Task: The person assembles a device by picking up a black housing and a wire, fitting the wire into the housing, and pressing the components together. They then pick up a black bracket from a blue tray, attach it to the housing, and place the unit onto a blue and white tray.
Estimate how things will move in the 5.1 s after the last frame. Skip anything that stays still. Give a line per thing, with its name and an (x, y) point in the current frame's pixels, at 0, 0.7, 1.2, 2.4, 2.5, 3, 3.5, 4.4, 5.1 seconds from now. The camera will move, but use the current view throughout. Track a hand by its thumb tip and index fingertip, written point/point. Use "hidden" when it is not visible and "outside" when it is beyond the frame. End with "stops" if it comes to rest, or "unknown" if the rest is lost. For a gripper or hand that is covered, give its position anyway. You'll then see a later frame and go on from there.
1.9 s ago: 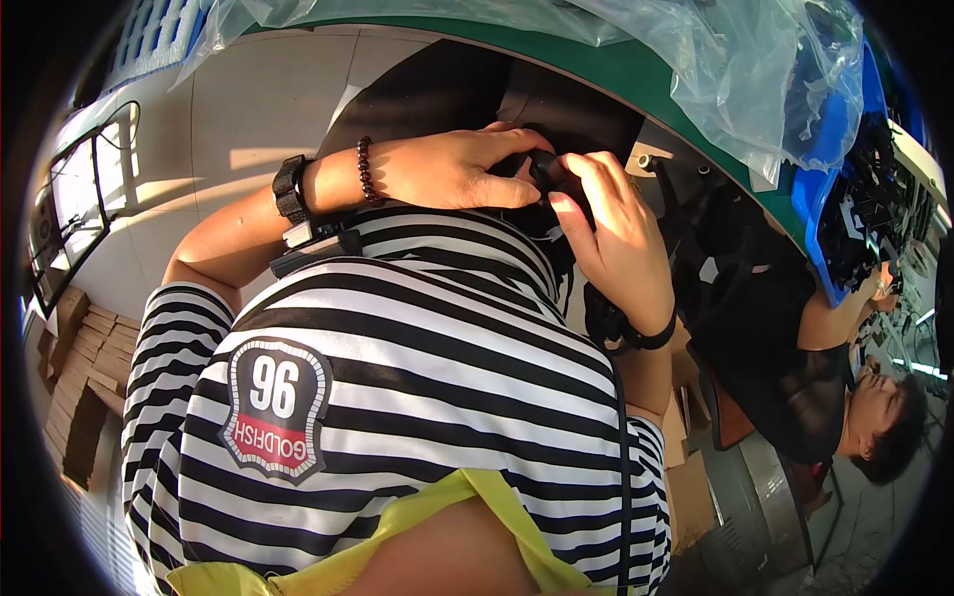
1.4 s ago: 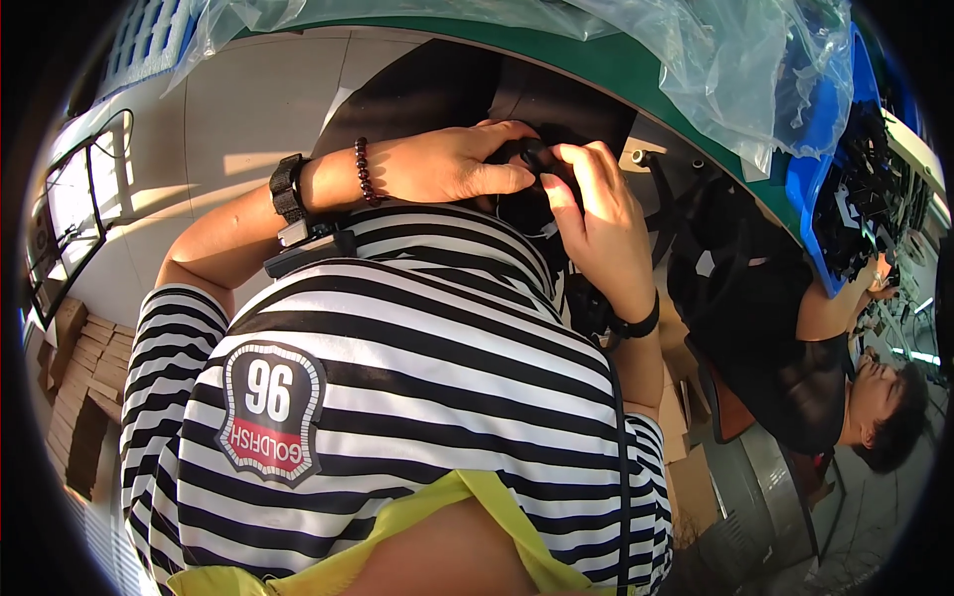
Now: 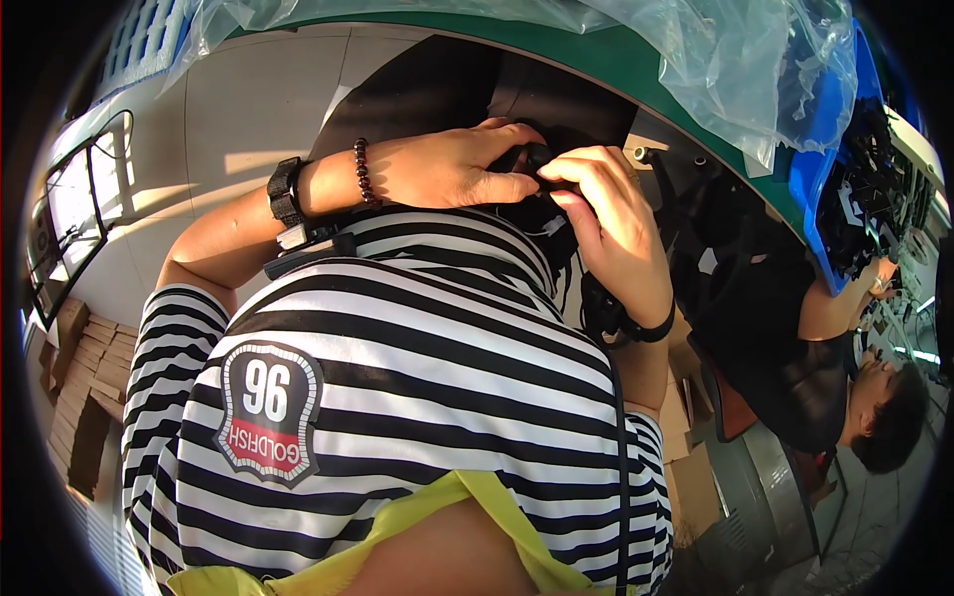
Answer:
black housing with bracket and white wire: (537, 170) (541, 170) (540, 170) (536, 175) (537, 176) (537, 176) (557, 156) stops
left hand: (532, 191)/(538, 144) (535, 193)/(540, 145) (532, 192)/(539, 145) (531, 199)/(534, 151) (531, 201)/(535, 151) (528, 197)/(541, 154) (538, 182)/(565, 123) (539, 189)/(568, 129) (534, 183)/(559, 124)
right hand: (554, 195)/(559, 165) (564, 187)/(572, 162) (557, 184)/(567, 152) (552, 185)/(561, 157) (551, 184)/(560, 159) (552, 184)/(561, 157) (567, 159)/(580, 128) (572, 173)/(588, 147) (558, 161)/(577, 136)

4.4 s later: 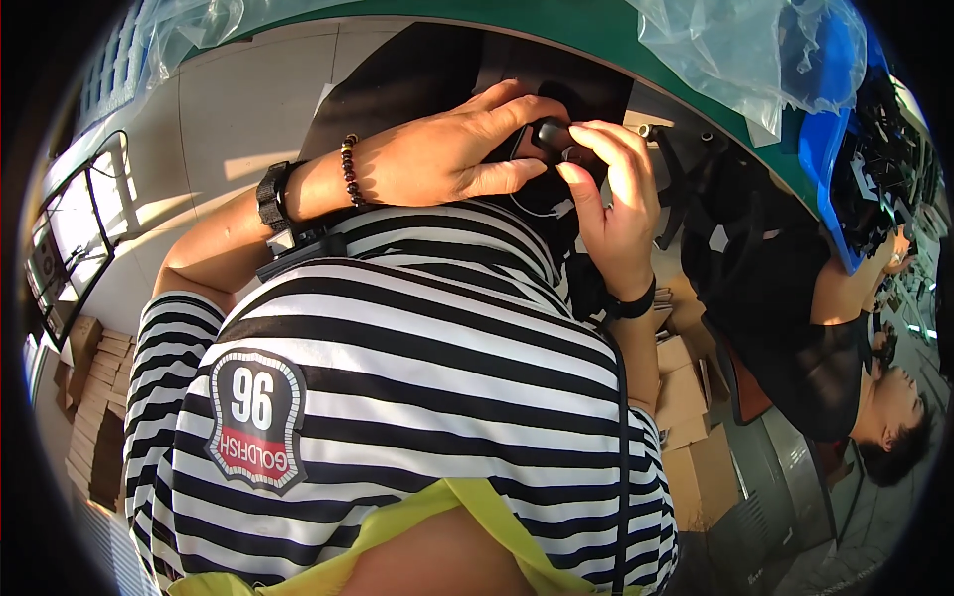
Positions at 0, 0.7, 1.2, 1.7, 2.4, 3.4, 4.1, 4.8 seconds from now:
right hand: (566, 159)/(580, 131) (550, 147)/(567, 120) (555, 165)/(563, 129) (557, 156)/(570, 120) (542, 147)/(554, 115) (561, 169)/(561, 128) (556, 145)/(564, 112) (545, 153)/(557, 125)

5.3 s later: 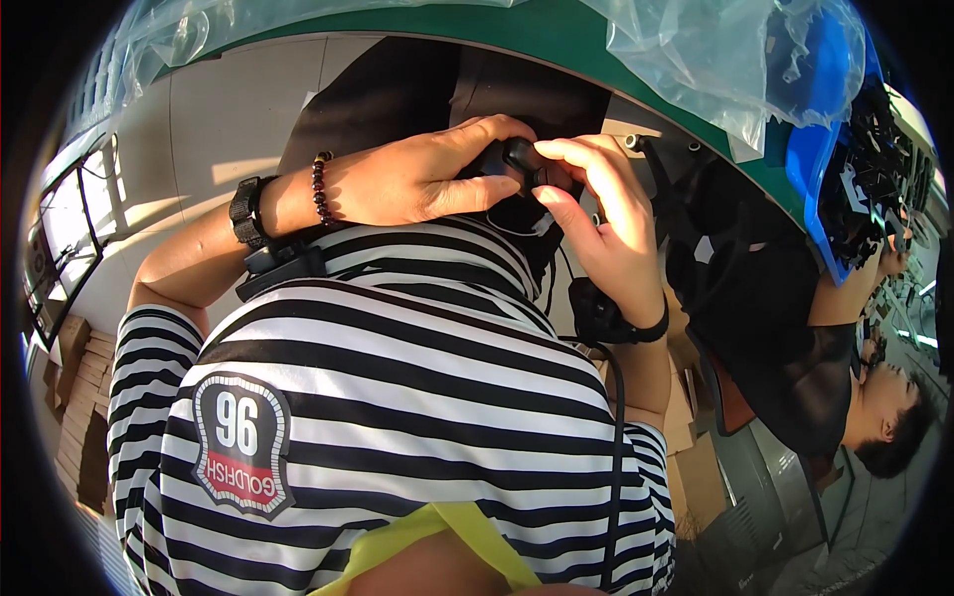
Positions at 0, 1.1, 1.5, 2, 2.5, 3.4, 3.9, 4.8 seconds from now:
black housing with bracket and white wire: (520, 168) (518, 169) (520, 185) (517, 175) (518, 180) (523, 203) (518, 207) (515, 143)
left hand: (507, 196)/(526, 137) (508, 201)/(526, 137) (502, 208)/(527, 149) (506, 203)/(519, 137) (504, 202)/(522, 144) (508, 182)/(539, 167) (479, 153)/(554, 161) (517, 119)/(533, 98)
right hand: (542, 187)/(546, 149) (526, 177)/(539, 142) (539, 201)/(546, 162) (525, 180)/(534, 147) (534, 196)/(542, 162) (534, 225)/(557, 165) (501, 245)/(562, 155) (542, 147)/(559, 108)

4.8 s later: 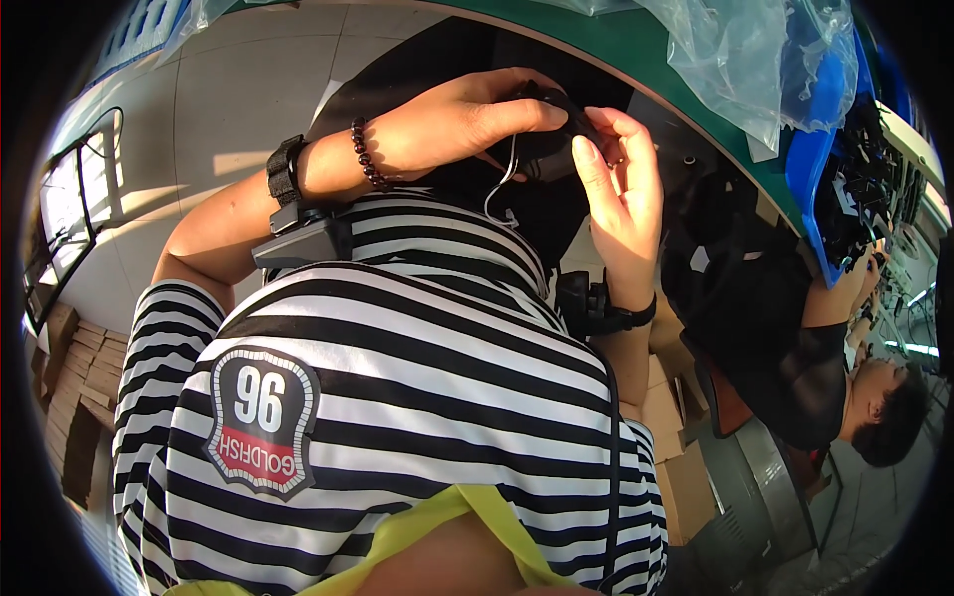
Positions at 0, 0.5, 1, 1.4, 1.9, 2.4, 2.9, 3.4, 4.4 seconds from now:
black housing with bracket and white wire: (549, 137) (569, 134) (577, 146) (578, 154) (574, 155) (580, 155) (578, 153) (564, 149) (842, 276)
left hand: (556, 114)/(563, 99) (579, 150)/(594, 102) (578, 171)/(597, 117) (576, 180)/(596, 125) (571, 187)/(592, 125) (573, 186)/(594, 124) (576, 188)/(590, 124) (567, 179)/(588, 121) (560, 116)/(591, 135)
right hand: (575, 143)/(589, 109) (598, 153)/(610, 124) (593, 161)/(608, 141) (580, 155)/(604, 143) (586, 175)/(602, 145) (587, 165)/(601, 145) (582, 158)/(596, 143) (588, 172)/(597, 143) (847, 287)/(888, 231)

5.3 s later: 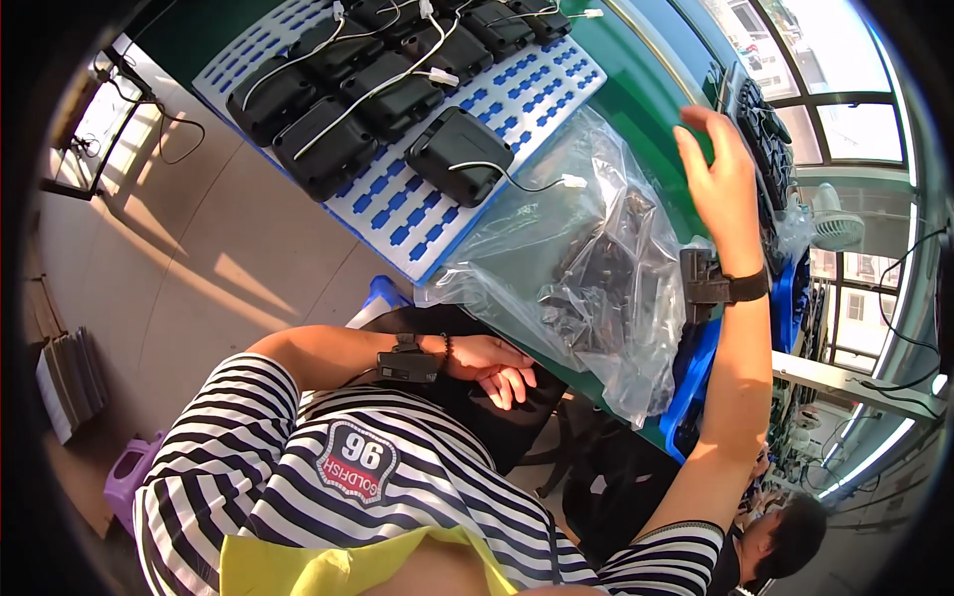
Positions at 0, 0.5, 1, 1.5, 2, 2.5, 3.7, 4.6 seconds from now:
black housing with bracket and white wire: (723, 294) (724, 204) (724, 204) hidden hidden hidden hidden hidden
black housing with white wire: (459, 155) (480, 158) (543, 467) (498, 415) (483, 411) (486, 396) (488, 396) (520, 391)
black bracket: hidden hidden hidden hidden hidden (720, 372) (739, 424) (529, 426)
left hand: (529, 362)/(530, 386) (520, 359)/(524, 385) (516, 382)/(530, 391) (500, 441)/(524, 411) (483, 424)/(490, 411) (491, 397)/(499, 385) (497, 396)/(501, 385) (524, 391)/(531, 377)
right hand: (681, 135)/(690, 113) (458, 198)/(497, 114) (539, 505)/(552, 414) (500, 444)/(508, 420) (721, 386)/(724, 379) (709, 386)/(717, 384) (757, 433)/(757, 408) (530, 431)/(522, 413)

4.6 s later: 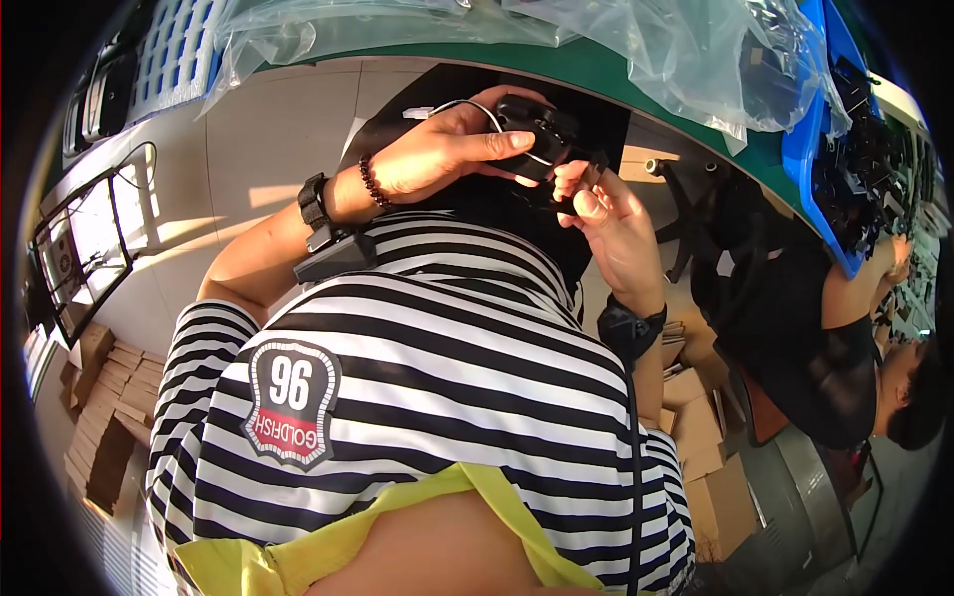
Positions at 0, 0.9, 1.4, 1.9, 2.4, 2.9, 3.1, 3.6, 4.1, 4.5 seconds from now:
black housing with white wire: (532, 137) (523, 147) (510, 154) (513, 153) (516, 161) (508, 152) (507, 155) (508, 155) (512, 160) (515, 163)
black bracket: (574, 188) (551, 197) (560, 191) (558, 189) (552, 197) (541, 195) (542, 200) (541, 204) hidden hidden
small metal screw: hidden hidden hidden hidden (560, 166) (529, 148) (527, 161) (526, 161) (534, 165) hidden
left hand: (527, 134)/(549, 114) (532, 178)/(541, 134) (527, 193)/(531, 152) (529, 191)/(534, 154) (531, 201)/(536, 161) (529, 194)/(534, 151) (530, 199)/(533, 156) (530, 200)/(525, 149) (526, 205)/(526, 149) (518, 207)/(530, 151)
right hand: (574, 195)/(560, 171) (552, 215)/(568, 194) (723, 6)/outside (749, 29)/outside (565, 183)/(568, 165) (536, 159)/(536, 144) (536, 160)/(532, 145) (541, 164)/(536, 144) (543, 173)/(547, 155) (536, 167)/(550, 164)

